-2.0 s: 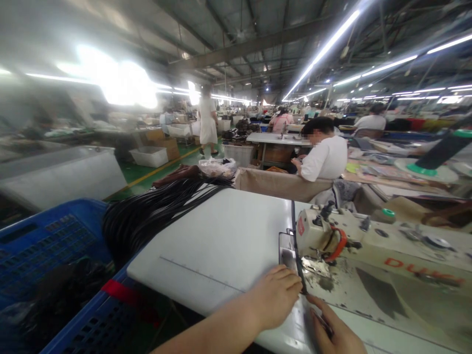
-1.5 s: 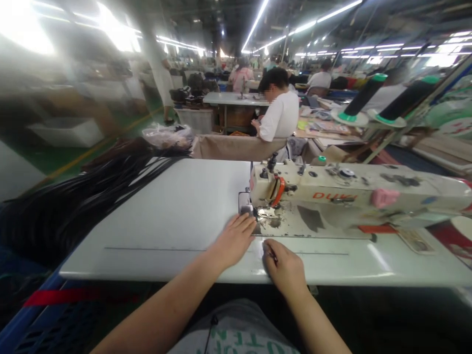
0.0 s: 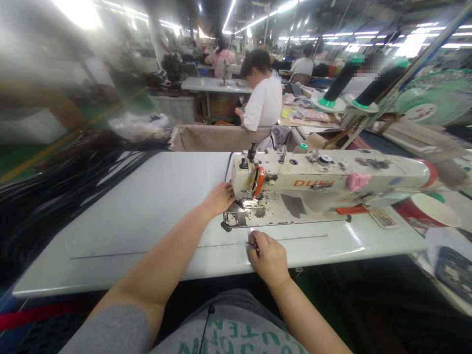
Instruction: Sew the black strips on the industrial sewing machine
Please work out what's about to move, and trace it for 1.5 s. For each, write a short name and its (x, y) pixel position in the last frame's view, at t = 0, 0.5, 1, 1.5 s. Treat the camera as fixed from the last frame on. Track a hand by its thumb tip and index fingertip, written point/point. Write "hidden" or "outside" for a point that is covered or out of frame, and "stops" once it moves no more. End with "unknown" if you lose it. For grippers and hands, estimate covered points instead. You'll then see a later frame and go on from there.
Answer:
black strip: (228, 169) (218, 171) (213, 178) (217, 183)
left hand: (237, 195)/(237, 194) (231, 204)/(235, 203) (233, 211)/(235, 210) (236, 217)/(240, 215)

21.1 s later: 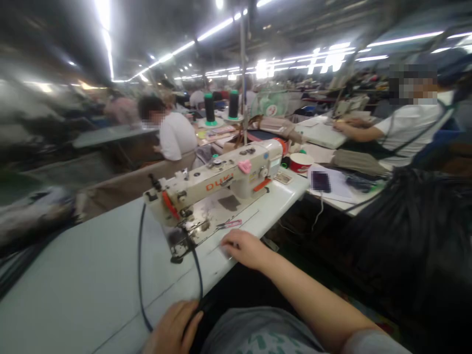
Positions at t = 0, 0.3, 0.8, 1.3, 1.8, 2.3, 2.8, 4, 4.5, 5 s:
black strip: (193, 313) (210, 353) (210, 283) (209, 277) (203, 275) (197, 272) (197, 272) (210, 271) (211, 254) (205, 252)
black strip: hidden hidden hidden (359, 204) (359, 204) (355, 210) (348, 214) hidden hidden (202, 247)
small thread snips: (230, 224) (222, 225) (227, 226) (295, 232) (337, 223) (336, 235) (327, 236) (298, 220) (270, 236) (237, 254)
left hand: (199, 318)/(203, 310) (208, 333)/(219, 338) (193, 255)/(193, 244) (192, 260)/(197, 244) (185, 262)/(193, 244) (184, 265)/(192, 245) (186, 263)/(191, 242) (186, 258)/(197, 241) (191, 254)/(199, 237) (191, 252)/(197, 239)
right hand: (226, 250)/(221, 251) (227, 230)/(219, 221) (231, 225)/(227, 228) (284, 227)/(283, 235) (326, 216)/(325, 219) (324, 229)/(324, 234) (317, 228)/(313, 233) (286, 218)/(285, 215) unknown

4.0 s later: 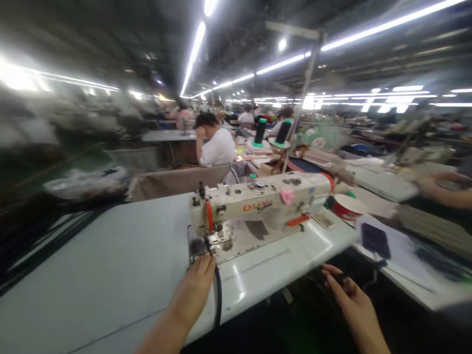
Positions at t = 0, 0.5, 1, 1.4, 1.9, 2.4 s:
black strip: (219, 300) (224, 279) (220, 274) (203, 239) (193, 215) (189, 205)
black strip: hidden hidden (228, 274) (216, 274) stops
small thread snips: (342, 282) (300, 288) (257, 294) (254, 294) (249, 292) (250, 292)
left hand: (199, 272)/(214, 258) (206, 270)/(217, 254) (206, 269)/(216, 257) (210, 268)/(216, 260) (209, 268)/(215, 263) (205, 260)/(209, 252)

